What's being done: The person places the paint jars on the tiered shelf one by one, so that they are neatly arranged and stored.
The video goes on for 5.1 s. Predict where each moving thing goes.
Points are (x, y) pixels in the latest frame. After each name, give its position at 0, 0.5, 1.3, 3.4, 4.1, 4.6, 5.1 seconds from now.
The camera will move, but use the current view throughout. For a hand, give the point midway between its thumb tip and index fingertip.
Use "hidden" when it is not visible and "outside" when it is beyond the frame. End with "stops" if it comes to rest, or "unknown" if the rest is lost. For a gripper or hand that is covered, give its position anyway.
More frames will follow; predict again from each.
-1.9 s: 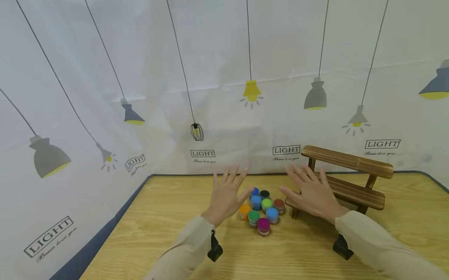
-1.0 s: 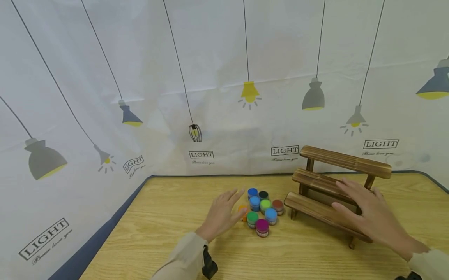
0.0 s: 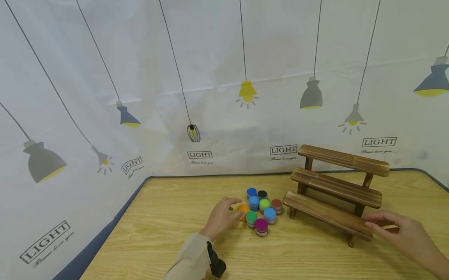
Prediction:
orange paint jar: (242, 211) (242, 211) (242, 210) (260, 206) (312, 210) (342, 188) (346, 169)
left hand: (243, 203) (245, 204) (246, 205) (263, 202) (314, 207) (342, 185) (347, 164)

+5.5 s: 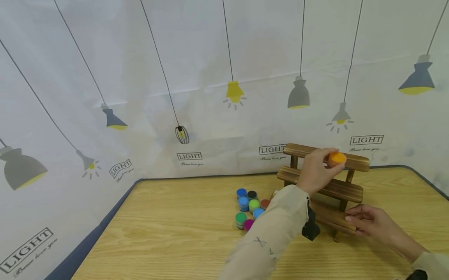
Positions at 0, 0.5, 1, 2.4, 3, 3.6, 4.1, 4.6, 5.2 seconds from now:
orange paint jar: (337, 160) (340, 158) (342, 157) (348, 157) stops
left hand: (337, 157) (340, 155) (341, 154) (324, 155) (287, 175) (246, 192) (244, 210) (244, 214) (241, 215)

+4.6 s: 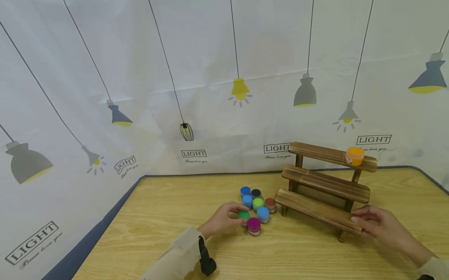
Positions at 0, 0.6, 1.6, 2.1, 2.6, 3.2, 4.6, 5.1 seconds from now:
green paint jar: (244, 218) (241, 219) (240, 209) (263, 205) (302, 191) (320, 166) (329, 152) (331, 152)
left hand: (248, 212) (245, 213) (244, 204) (266, 202) (304, 189) (321, 165) (329, 149) (331, 148)

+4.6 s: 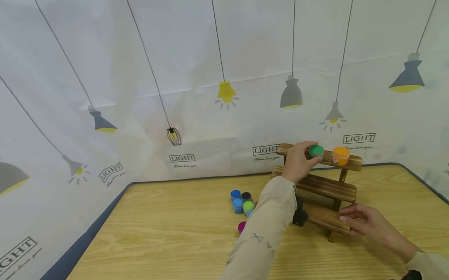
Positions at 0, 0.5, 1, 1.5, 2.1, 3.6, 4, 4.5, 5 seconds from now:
magenta paint jar: (242, 228) (242, 228) (242, 228) (242, 228) (242, 228) (242, 229) (234, 225) stops
left hand: (316, 150) (318, 149) (318, 149) (313, 150) (284, 170) (249, 223) (240, 219) stops

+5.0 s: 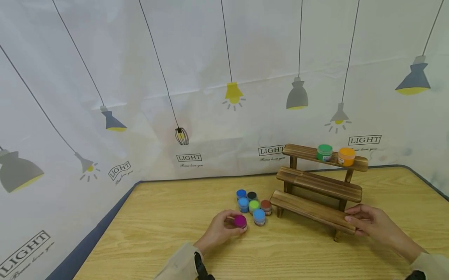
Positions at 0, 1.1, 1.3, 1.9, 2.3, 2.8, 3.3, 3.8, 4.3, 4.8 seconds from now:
magenta paint jar: (240, 222) (254, 205) (263, 204) (292, 187) (302, 161) (302, 151) stops
left hand: (243, 218) (257, 202) (265, 200) (293, 185) (302, 161) (301, 149) (301, 147) (301, 146) (302, 145) (296, 143)

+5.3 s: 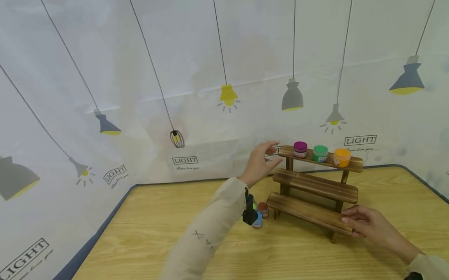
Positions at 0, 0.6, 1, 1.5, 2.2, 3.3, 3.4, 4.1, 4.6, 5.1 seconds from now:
light blue paint jar: (239, 206) (239, 206) (239, 206) (239, 206) (238, 209) (235, 211) (235, 212) (235, 203) (262, 210) (301, 215)
left hand: (280, 149) (261, 175) (251, 182) (244, 198) (242, 202) (238, 206) (239, 206) (240, 198) (266, 205) (304, 211)

